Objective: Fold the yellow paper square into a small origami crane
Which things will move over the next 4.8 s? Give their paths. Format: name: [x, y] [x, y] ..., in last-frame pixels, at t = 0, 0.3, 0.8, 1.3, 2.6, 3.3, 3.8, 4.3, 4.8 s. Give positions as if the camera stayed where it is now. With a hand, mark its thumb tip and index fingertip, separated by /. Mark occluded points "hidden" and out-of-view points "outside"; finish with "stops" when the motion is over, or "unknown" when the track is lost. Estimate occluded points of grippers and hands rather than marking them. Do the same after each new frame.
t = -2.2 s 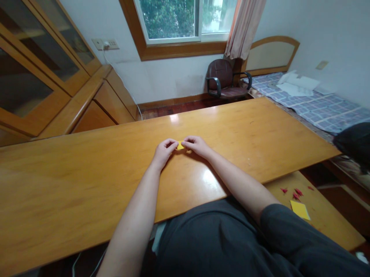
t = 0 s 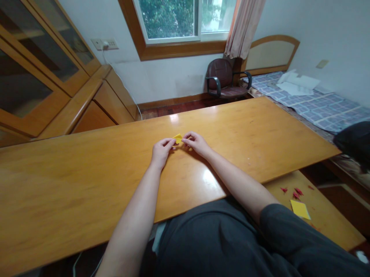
left hand: [176, 140]/[176, 141] [177, 141]/[177, 140] [177, 142]/[177, 142] [177, 142]/[177, 142] [177, 141]/[177, 142] [181, 145]/[180, 142] stops

